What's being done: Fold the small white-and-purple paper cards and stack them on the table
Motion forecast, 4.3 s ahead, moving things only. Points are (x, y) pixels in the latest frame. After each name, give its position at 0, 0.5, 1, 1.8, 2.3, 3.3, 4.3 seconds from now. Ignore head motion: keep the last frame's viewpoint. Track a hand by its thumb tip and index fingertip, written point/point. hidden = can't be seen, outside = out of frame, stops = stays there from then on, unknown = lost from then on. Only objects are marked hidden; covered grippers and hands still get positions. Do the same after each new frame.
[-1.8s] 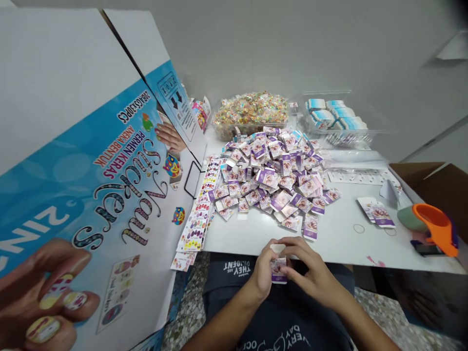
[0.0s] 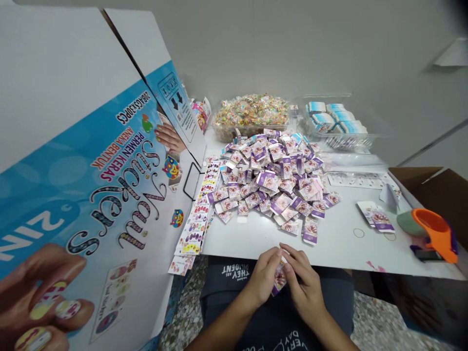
white-and-purple paper card: (279, 276) (277, 269) (253, 211) hidden hidden hidden hidden
white-and-purple paper card: (377, 216) (377, 216) (368, 213) (282, 252) (277, 261) (277, 271) (284, 266)
left hand: (281, 250)/(284, 263) (286, 261)/(280, 254) (267, 225)/(250, 199) (283, 267)/(295, 240) (269, 247)/(292, 257) (276, 257)/(289, 262) (285, 251)/(285, 246)
right hand: (285, 267)/(277, 252) (308, 243)/(302, 229) (358, 214)/(364, 220) (290, 260)/(288, 255) (283, 269)/(281, 251) (291, 266)/(286, 276) (288, 257)/(286, 240)

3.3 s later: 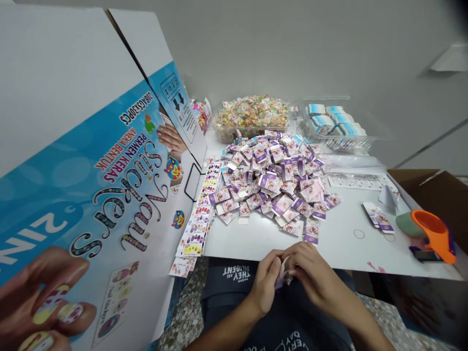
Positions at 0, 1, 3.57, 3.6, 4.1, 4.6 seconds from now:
white-and-purple paper card: (379, 218) (379, 218) (375, 214) (374, 214) (370, 214) (302, 279)
left hand: (279, 258)/(292, 264) (287, 252)/(287, 248) (274, 245)/(275, 230) (275, 245)/(275, 231) (279, 251)/(281, 239) (305, 314)/(305, 257)
right hand: (294, 268)/(290, 278) (290, 259)/(288, 241) (369, 218)/(378, 217) (369, 218)/(379, 217) (366, 217)/(368, 216) (303, 268)/(302, 263)

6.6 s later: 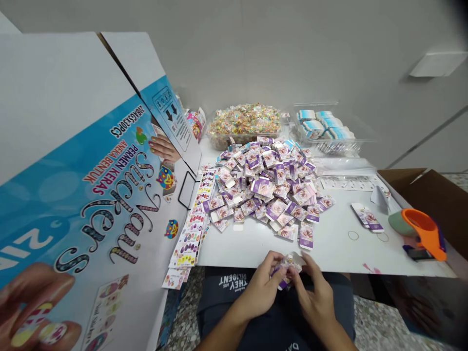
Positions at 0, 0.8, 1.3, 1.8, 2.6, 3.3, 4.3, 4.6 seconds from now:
white-and-purple paper card: (286, 270) (284, 269) (281, 268) (284, 269) (281, 261) (240, 214) hidden hidden
white-and-purple paper card: (369, 218) (369, 218) (369, 218) (369, 218) (369, 218) (365, 217) (373, 217) (302, 255)
left hand: (287, 266)/(287, 262) (283, 265)/(287, 262) (277, 264)/(283, 263) (283, 262)/(290, 257) (283, 258)/(285, 243) (255, 234)/(248, 212) (247, 237)/(236, 219) (279, 267)/(278, 247)
right hand: (294, 271)/(298, 255) (293, 264)/(287, 255) (288, 268)/(282, 253) (292, 273)/(291, 256) (296, 264)/(290, 251) (360, 224)/(369, 223) (366, 218)/(381, 223) (299, 265)/(309, 251)

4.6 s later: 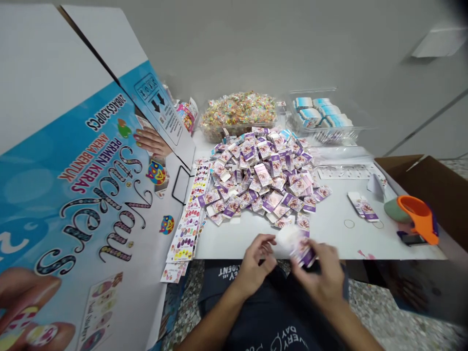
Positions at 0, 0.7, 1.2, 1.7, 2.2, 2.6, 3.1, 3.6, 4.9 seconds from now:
white-and-purple paper card: (297, 246) (275, 256) (269, 252) (263, 264) (261, 262) (265, 269) (271, 259) (273, 255) hidden
left hand: (275, 259)/(274, 239) (274, 251)/(281, 254) (260, 245)/(278, 238) (255, 239)/(268, 246) (257, 245)/(264, 248) (267, 258)/(270, 265) (277, 251)/(273, 253) (277, 249)/(281, 252) (274, 245)/(282, 247)
right hand: (295, 256)/(305, 241) (279, 271)/(273, 255) (275, 266)/(273, 243) (267, 290)/(275, 249) (268, 274)/(265, 251) (270, 276)/(263, 259) (283, 252)/(284, 238) (284, 246)/(280, 239) (345, 202)/(359, 198)

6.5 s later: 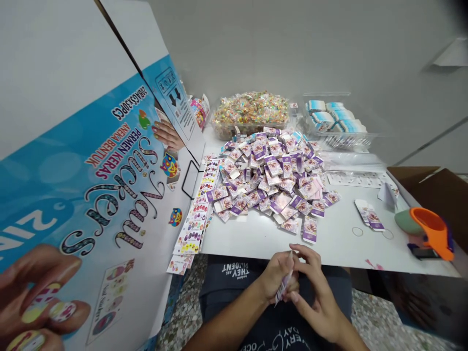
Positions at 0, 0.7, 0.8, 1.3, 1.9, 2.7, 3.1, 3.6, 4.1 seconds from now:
white-and-purple paper card: (285, 278) (283, 274) (284, 273) (285, 269) (290, 260) (294, 258) (294, 255) (286, 257) hidden
left hand: (290, 260)/(296, 270) (289, 260)/(289, 260) (286, 263)/(287, 260) (285, 252)/(288, 252) (292, 256)/(295, 246) (295, 258)/(302, 244) (289, 257)/(296, 237) (278, 246)/(272, 225) (284, 244)/(278, 226)
right hand: (294, 286)/(289, 266) (292, 276)/(288, 264) (292, 277)/(286, 263) (295, 261)/(294, 261) (303, 254)/(301, 243) (308, 252)/(303, 246) (301, 254)/(296, 242) (290, 249)/(289, 237) (370, 198)/(370, 194)

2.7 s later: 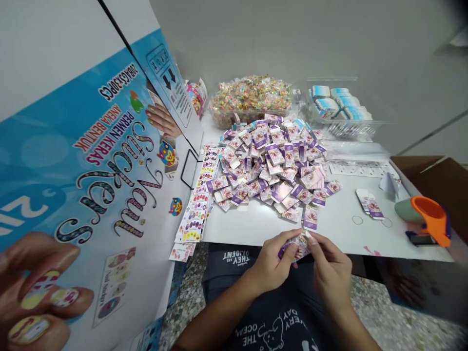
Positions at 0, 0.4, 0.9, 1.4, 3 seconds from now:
white-and-purple paper card: (370, 204) (370, 204) (370, 204) (370, 204) (288, 230)
left hand: (297, 246)/(303, 232) (291, 244)/(298, 226) (279, 234)/(273, 214) (285, 232)/(279, 215) (291, 229)/(291, 229)
right hand: (310, 239)/(305, 234) (302, 241)/(297, 230) (291, 237)/(290, 226) (373, 187)/(374, 183) (291, 247)/(284, 231)

